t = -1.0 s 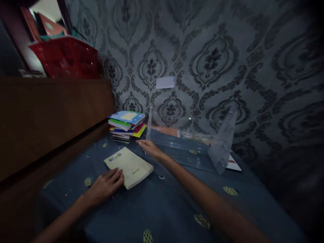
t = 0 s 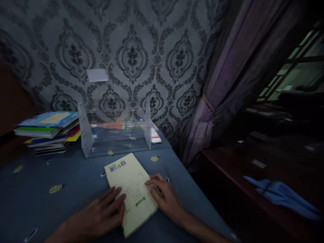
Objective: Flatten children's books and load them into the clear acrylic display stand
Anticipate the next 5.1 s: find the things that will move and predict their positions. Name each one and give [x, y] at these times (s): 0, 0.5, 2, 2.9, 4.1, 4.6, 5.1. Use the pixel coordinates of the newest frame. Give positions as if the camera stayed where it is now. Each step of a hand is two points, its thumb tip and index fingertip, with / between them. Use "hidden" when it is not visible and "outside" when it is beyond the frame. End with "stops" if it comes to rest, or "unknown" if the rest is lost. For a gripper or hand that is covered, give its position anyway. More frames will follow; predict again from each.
cream and green paperback book: [132, 189] [136, 183] [135, 179] [134, 180] [135, 176] [121, 179] [121, 178]
left hand: [116, 213]/[124, 208] [115, 197]/[130, 192] [126, 174]/[128, 161] [129, 164]/[129, 155] [156, 213]/[162, 199] [139, 186]/[139, 176] [141, 181]/[140, 178]
right hand: [150, 187]/[144, 186] [154, 186]/[148, 183] [128, 162]/[122, 158] [145, 155]/[139, 149] [144, 154]/[138, 152] [153, 168]/[146, 166] [159, 162]/[152, 159]

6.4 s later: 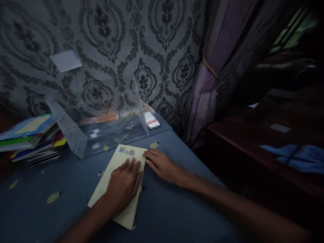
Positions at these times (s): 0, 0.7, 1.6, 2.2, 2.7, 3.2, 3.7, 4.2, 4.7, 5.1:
cream and green paperback book: [119, 181] [131, 169] [130, 169] [129, 169] [129, 175] [130, 175] [130, 175] [129, 172] [128, 173] [127, 174]
left hand: [139, 172]/[141, 162] [150, 208]/[147, 174] [143, 198]/[146, 186] [143, 196]/[147, 187] [138, 163]/[142, 156] [133, 149]/[135, 144] [122, 153]/[124, 149] [144, 176]/[152, 168] [122, 215]/[135, 201] [114, 218]/[125, 205]
right hand: [146, 160]/[142, 161] [137, 149]/[131, 146] [146, 160]/[138, 157] [153, 178]/[146, 176] [155, 189]/[149, 192] [154, 189]/[151, 193] [154, 189]/[150, 192] [155, 188]/[149, 192] [155, 190]/[149, 192] [149, 214]/[138, 203]

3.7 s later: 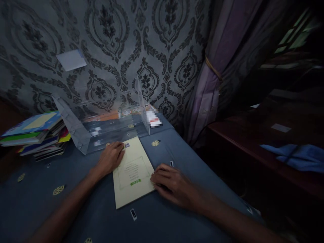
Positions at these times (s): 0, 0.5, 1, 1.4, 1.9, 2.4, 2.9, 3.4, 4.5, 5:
cream and green paperback book: [132, 170] [131, 167] [130, 168] [130, 169] [132, 180] [131, 183] [145, 204] [154, 241] [140, 173] [139, 174]
left hand: [124, 150]/[126, 146] [146, 171]/[154, 164] [124, 207]/[137, 194] [117, 210]/[128, 198] outside/[128, 202] [119, 230]/[117, 201] outside/[123, 230] outside [118, 158]/[121, 154] [119, 157]/[122, 152]
right hand: [155, 183]/[151, 186] [156, 182]/[151, 186] [156, 184]/[150, 186] [150, 207]/[139, 196] [168, 232]/[153, 211] [168, 225]/[157, 198] outside/[166, 235] outside/[180, 226] [135, 165]/[129, 160] [144, 147]/[139, 142]

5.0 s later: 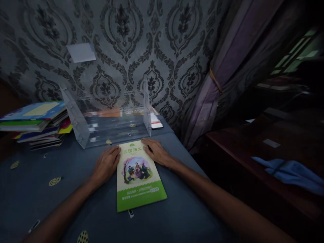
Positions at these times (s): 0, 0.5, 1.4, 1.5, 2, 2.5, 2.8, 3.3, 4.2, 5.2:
cream and green paperback book: [137, 173] [118, 183] [119, 182] [119, 182] [119, 181] [124, 171] [127, 167] stops
left hand: [119, 154]/[122, 150] [144, 173]/[139, 160] [141, 166]/[140, 172] [141, 165]/[140, 171] [142, 170]/[142, 170] [142, 155]/[138, 154] [134, 154]/[136, 151] [136, 201]/[141, 189] [136, 181]/[141, 170] [113, 153]/[116, 146]
right hand: [145, 147]/[140, 142] [149, 148]/[145, 148] [154, 143]/[148, 144] [154, 143]/[148, 144] [148, 152]/[145, 159] [143, 150]/[138, 149] [140, 148]/[135, 144] [140, 153]/[136, 148] [147, 195]/[143, 197] [135, 172]/[130, 165]

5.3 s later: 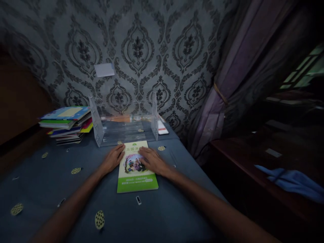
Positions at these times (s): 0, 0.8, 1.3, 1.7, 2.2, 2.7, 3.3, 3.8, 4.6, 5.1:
cream and green paperback book: [136, 165] [135, 165] [135, 163] [137, 154] [136, 142] [136, 144] [132, 141] [141, 166] [143, 169] [144, 171]
left hand: [124, 152]/[126, 146] [123, 153]/[126, 148] [124, 151]/[125, 145] [126, 145]/[126, 138] [128, 151]/[129, 142] [129, 154]/[131, 147] [129, 151]/[129, 148] [132, 155]/[135, 150] [128, 159]/[137, 151] [128, 154]/[136, 149]
right hand: [141, 159]/[138, 153] [145, 178]/[142, 162] [145, 180]/[144, 161] [147, 161]/[146, 149] [146, 159]/[144, 150] [147, 157]/[143, 148] [148, 150]/[142, 145] [147, 151]/[144, 145] [152, 153]/[145, 148] [155, 151]/[147, 149]

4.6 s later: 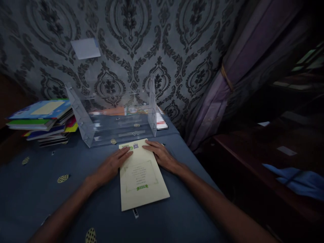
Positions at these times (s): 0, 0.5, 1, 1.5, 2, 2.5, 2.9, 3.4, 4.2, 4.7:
left hand: [122, 162]/[133, 152] [122, 155]/[131, 149] [138, 148]/[149, 144] [135, 165]/[143, 156] [138, 165]/[144, 157] [140, 148]/[145, 144] [121, 153]/[125, 148] [137, 149]/[142, 144] [143, 148]/[150, 143] [142, 150]/[150, 145]
right hand: [149, 153]/[142, 147] [153, 151]/[144, 148] [150, 152]/[142, 150] [154, 158]/[144, 154] [162, 183]/[149, 177] [153, 176]/[146, 166] [131, 160]/[126, 152] [143, 152]/[141, 143] [149, 156]/[145, 147] [150, 158]/[145, 150]

